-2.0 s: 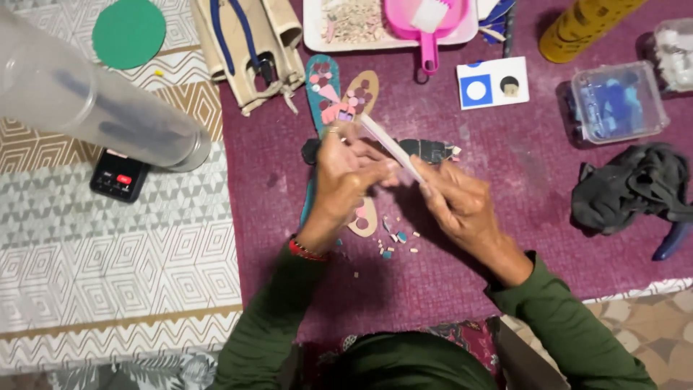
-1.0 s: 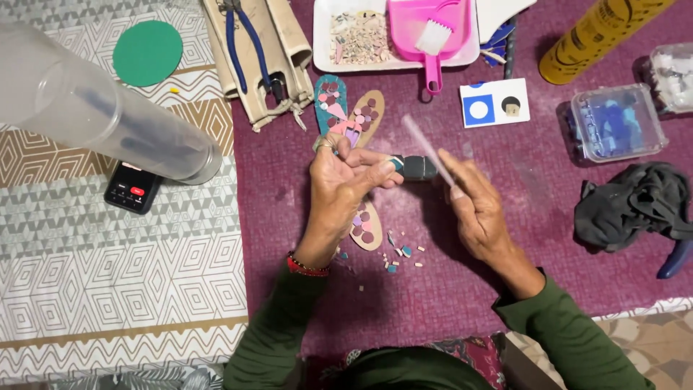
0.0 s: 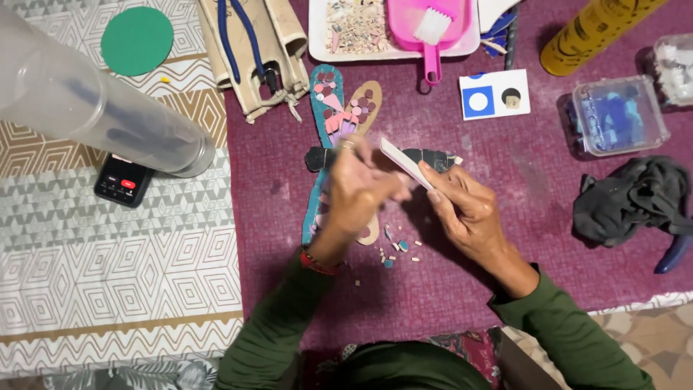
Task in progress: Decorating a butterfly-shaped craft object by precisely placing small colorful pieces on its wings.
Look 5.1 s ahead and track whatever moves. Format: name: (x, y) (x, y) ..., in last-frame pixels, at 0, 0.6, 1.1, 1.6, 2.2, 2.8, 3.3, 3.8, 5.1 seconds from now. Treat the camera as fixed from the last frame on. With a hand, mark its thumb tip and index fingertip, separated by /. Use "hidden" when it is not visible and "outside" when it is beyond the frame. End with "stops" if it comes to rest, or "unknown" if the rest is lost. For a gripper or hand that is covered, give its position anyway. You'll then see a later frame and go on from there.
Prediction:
pink nail file: (412, 169) (444, 143) (439, 153) (414, 163) (409, 161) (411, 170) stops
small teal mosaic tile piece: hidden (372, 143) (401, 155) hidden hidden hidden hidden hidden hidden
left hand: (400, 179)/(370, 157) (367, 143)/(348, 118) (400, 159)/(400, 148) (416, 176)/(390, 143) (413, 179)/(380, 148) (400, 168)/(368, 147) (402, 171)/(371, 147) (386, 164)/(349, 145) (404, 174)/(379, 140)
right hand: (437, 191)/(424, 167) (466, 175)/(456, 146) (456, 179)/(451, 148) (433, 189)/(422, 160) (433, 189)/(420, 164) (434, 195)/(422, 172) stops

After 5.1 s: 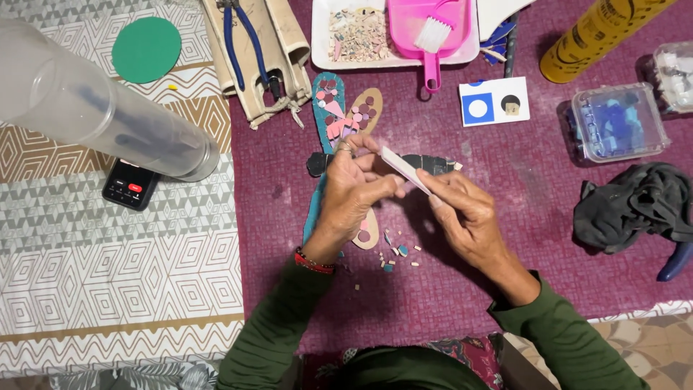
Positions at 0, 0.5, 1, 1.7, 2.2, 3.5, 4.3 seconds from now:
pink nail file: (409, 173) (406, 178) (406, 176) (402, 174) (401, 174) (432, 152) (406, 166)
left hand: (402, 179)/(377, 145) (400, 179)/(371, 145) (406, 185)/(377, 131) (405, 188)/(380, 128) (397, 185)/(371, 121) (389, 161)/(385, 143) (398, 170)/(372, 154)
right hand: (432, 199)/(419, 175) (431, 200)/(416, 178) (431, 199)/(417, 176) (427, 199)/(413, 176) (426, 197)/(411, 175) (450, 180)/(438, 152) (425, 196)/(416, 169)

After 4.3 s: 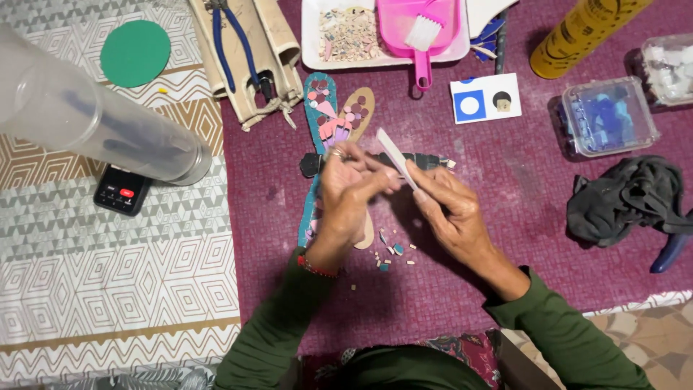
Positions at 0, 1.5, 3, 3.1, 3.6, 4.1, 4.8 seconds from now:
left hand: (392, 168)/(365, 152) (381, 164)/(347, 147) (396, 170)/(365, 152) (398, 171)/(364, 151) (393, 186)/(361, 152) (399, 184)/(365, 142) (389, 169)/(356, 147)

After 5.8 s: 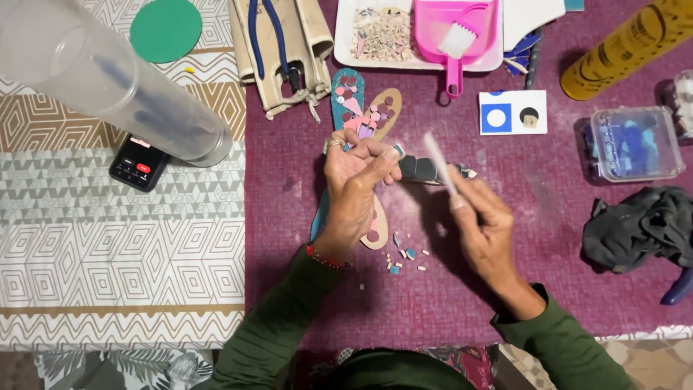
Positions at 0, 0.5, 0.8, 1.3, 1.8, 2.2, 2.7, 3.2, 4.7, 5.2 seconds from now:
pink nail file: (443, 170) (459, 160) (454, 161) (452, 160) (451, 161) (449, 165) (427, 176) (418, 181) (442, 165) (426, 177)
small teal mosaic tile piece: (397, 151) (403, 151) (406, 153) (407, 153) (409, 155) (420, 165) hidden hidden (416, 171) hidden
left hand: (393, 150)/(358, 140) (402, 160)/(406, 139) (402, 155)/(405, 143) (396, 154)/(399, 147) (407, 160)/(409, 147) (415, 164)/(414, 156) (426, 189)/(397, 146) (418, 195)/(403, 140) (416, 174)/(387, 147) (420, 183)/(391, 150)
right hand: (457, 202)/(453, 171) (468, 193)/(463, 156) (465, 195)/(456, 159) (464, 192)/(454, 159) (465, 195)/(461, 159) (463, 196)/(458, 165) (444, 201)/(438, 177) (440, 202)/(429, 182) (458, 189)/(446, 162) (446, 199)/(437, 176)

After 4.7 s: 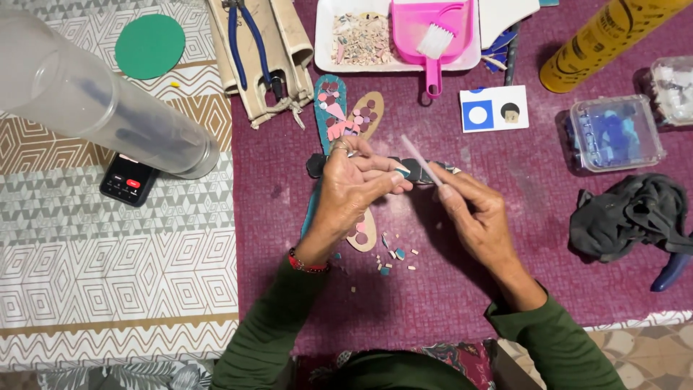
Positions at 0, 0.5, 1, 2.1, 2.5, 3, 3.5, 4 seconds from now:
pink nail file: (426, 166) (410, 177) (407, 184) (409, 171) (410, 176) (434, 163) (443, 154) (431, 164)
small teal mosaic tile piece: (401, 172) hidden hidden hidden hidden (378, 155) (314, 162) hidden
left hand: (400, 176)/(371, 150) (404, 184)/(375, 153) (385, 183)/(356, 142) (407, 181)/(374, 156) (390, 167)/(352, 150) (372, 154)/(339, 143) (306, 161)/(311, 148) (302, 267)/(301, 261)
right hand: (442, 188)/(429, 162) (431, 199)/(421, 177) (431, 204)/(417, 186) (428, 195)/(418, 170) (427, 202)/(417, 179) (450, 190)/(442, 166) (459, 182)/(452, 158) (442, 192)/(441, 164)

